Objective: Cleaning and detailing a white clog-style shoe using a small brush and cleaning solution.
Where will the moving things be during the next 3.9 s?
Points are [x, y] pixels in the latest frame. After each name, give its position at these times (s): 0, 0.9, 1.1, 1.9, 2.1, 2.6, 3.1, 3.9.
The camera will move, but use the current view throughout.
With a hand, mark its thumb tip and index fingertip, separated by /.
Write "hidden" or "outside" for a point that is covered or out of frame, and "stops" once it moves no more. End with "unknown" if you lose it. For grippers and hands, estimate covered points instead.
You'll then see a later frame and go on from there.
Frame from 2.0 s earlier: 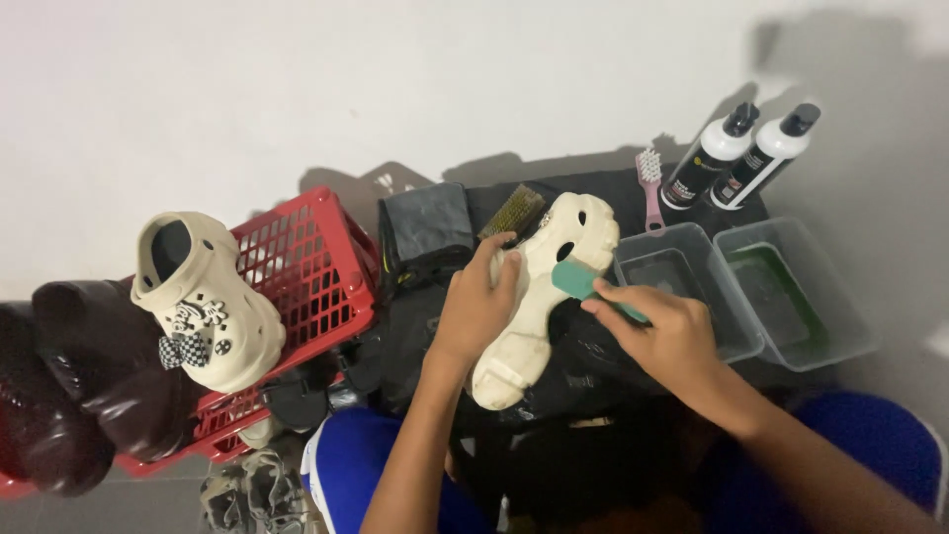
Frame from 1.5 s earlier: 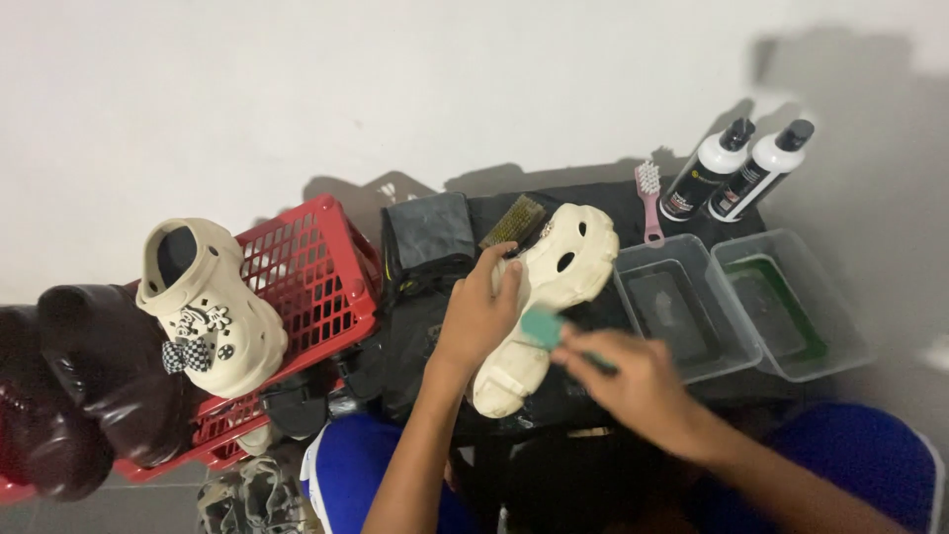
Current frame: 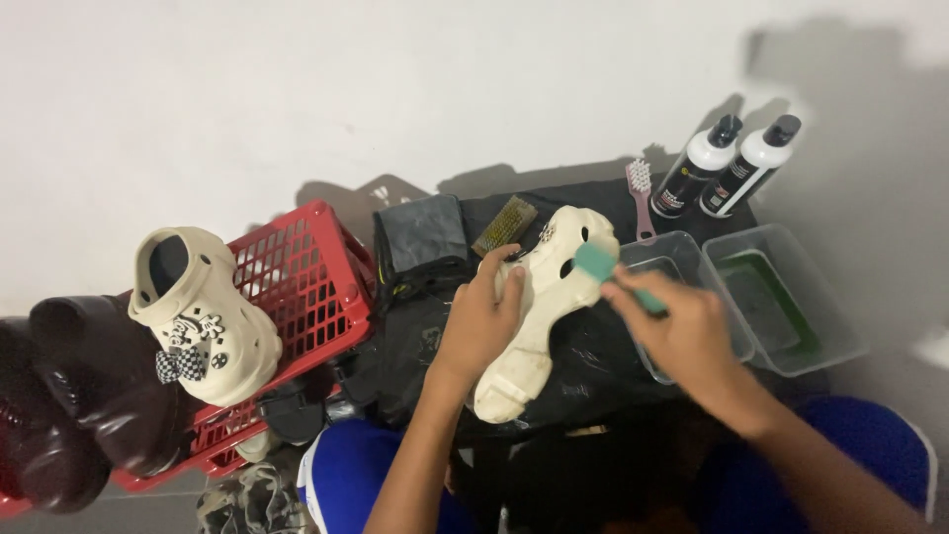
teal scrub brush: [617, 277] [612, 299] [647, 240] [617, 281] [596, 310] [587, 311] [555, 363] [573, 335]
right hand: [613, 296]/[618, 284] [609, 315]/[611, 295] [644, 252]/[645, 239] [613, 300]/[615, 289] [595, 328]/[599, 311] [583, 334]/[590, 313] [558, 388]/[563, 363] [575, 355]/[579, 333]

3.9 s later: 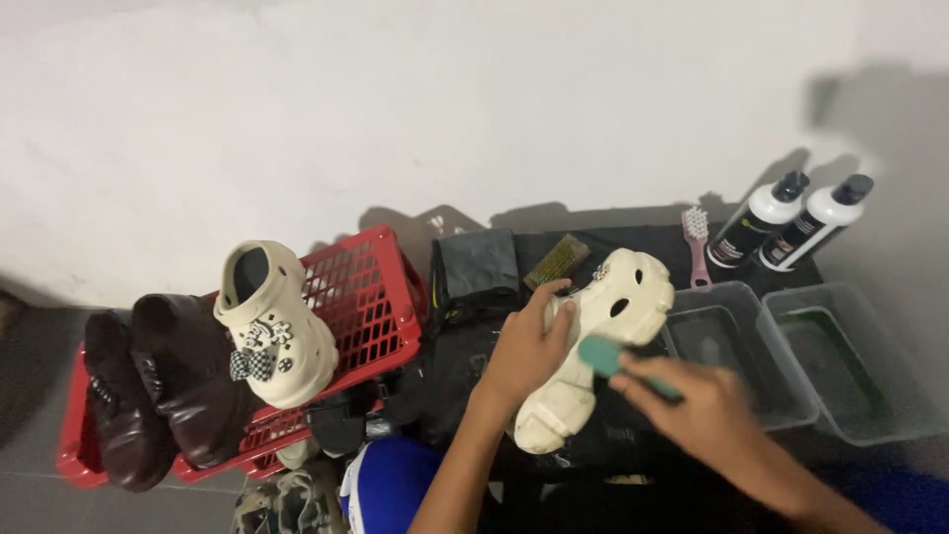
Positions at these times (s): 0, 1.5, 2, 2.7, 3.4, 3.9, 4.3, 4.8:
white clog with charms: [590, 344] [597, 343] [599, 345] [601, 346] [602, 347] [609, 348] [609, 353] [607, 356]
teal scrub brush: [624, 368] [660, 340] [689, 324] [762, 340] [747, 315] [685, 310] [673, 323] [661, 332]
left hand: [568, 309]/[566, 283] [580, 299]/[575, 280] [583, 301]/[581, 283] [588, 302]/[541, 274] [594, 307]/[552, 291] [596, 313]/[559, 291] [594, 317]/[557, 293] [588, 318]/[555, 292]
right hand: [624, 389]/[631, 367] [657, 358]/[661, 342] [685, 339]/[690, 324] [762, 349]/[771, 341] [744, 325]/[758, 317] [677, 326]/[681, 309] [667, 338]/[670, 325] [658, 351]/[661, 339]

